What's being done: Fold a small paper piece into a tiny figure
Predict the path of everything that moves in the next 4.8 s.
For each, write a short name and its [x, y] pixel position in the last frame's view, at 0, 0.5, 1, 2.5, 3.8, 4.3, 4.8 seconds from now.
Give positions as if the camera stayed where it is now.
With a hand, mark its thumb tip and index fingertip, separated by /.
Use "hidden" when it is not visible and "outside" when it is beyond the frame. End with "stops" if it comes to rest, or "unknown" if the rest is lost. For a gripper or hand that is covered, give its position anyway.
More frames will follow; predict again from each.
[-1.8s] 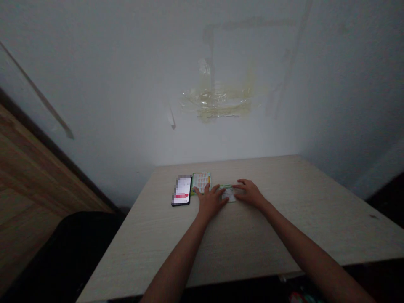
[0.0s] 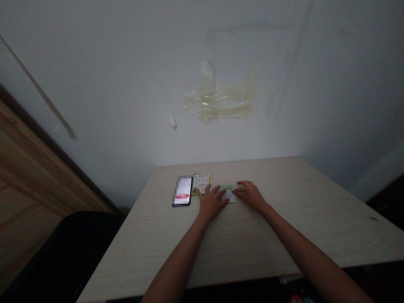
right hand: [236, 192]/[234, 191] [234, 187]/[233, 186] [234, 188]/[231, 185] [237, 201]/[233, 191] [237, 200]/[231, 195] [233, 201]/[233, 197] [234, 197]/[233, 198]

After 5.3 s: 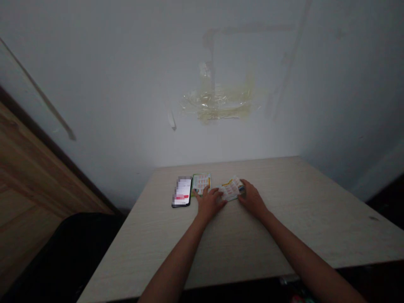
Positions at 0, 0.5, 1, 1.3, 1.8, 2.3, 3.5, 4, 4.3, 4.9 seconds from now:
left hand: [226, 202]/[224, 194] [226, 201]/[223, 195] [228, 205]/[226, 193] [228, 205]/[226, 194] [227, 200]/[225, 197] [225, 196]/[223, 192] [225, 197]/[228, 196] [229, 201]/[232, 197] [229, 201]/[231, 200] [226, 201]/[228, 199]
right hand: [240, 194]/[240, 181] [239, 198]/[234, 191] [238, 202]/[233, 193] [237, 201]/[232, 194] [237, 197]/[234, 195] [239, 193]/[237, 192] [236, 197]/[233, 196] [237, 194]/[234, 190] [236, 195]/[233, 189] [236, 199]/[230, 192]

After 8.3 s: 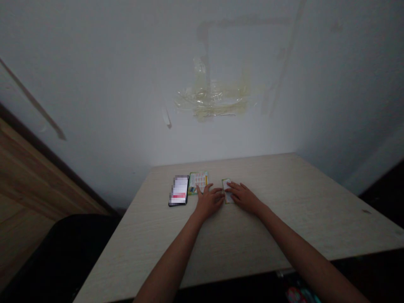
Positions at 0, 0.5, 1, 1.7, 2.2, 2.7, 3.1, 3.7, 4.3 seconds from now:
right hand: [233, 196]/[225, 191] [232, 197]/[227, 190] [232, 197]/[227, 191] [234, 189]/[232, 190] [233, 188]/[232, 189] [233, 189]/[232, 189] [234, 191]/[233, 190] [236, 198]/[232, 190] [236, 202]/[232, 190]

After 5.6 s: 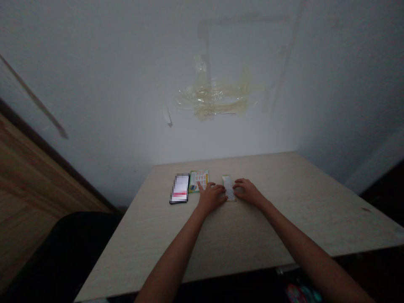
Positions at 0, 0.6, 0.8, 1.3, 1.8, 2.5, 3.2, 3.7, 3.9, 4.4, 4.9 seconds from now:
right hand: [236, 193]/[233, 189] [237, 201]/[233, 189] [237, 201]/[233, 189] [237, 195]/[236, 195] [235, 189]/[235, 188] [235, 188]/[234, 187] [236, 196]/[233, 187] [237, 200]/[233, 189] [238, 196]/[236, 194] [236, 188]/[235, 187] [235, 186]/[235, 185]

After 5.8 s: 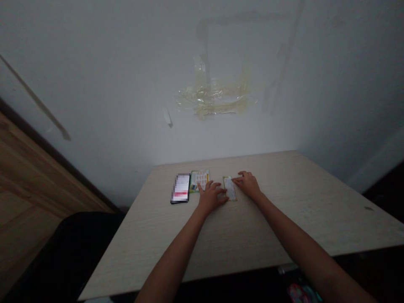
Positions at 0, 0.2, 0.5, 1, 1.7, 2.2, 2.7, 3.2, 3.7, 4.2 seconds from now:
right hand: [234, 181]/[233, 179] [234, 179]/[233, 178] [234, 179]/[232, 177] [234, 183]/[233, 182] [233, 189]/[232, 189] [232, 183]/[231, 183] [230, 180]/[231, 179] [232, 180]/[231, 180] [231, 184]/[231, 181] [233, 191]/[231, 184]

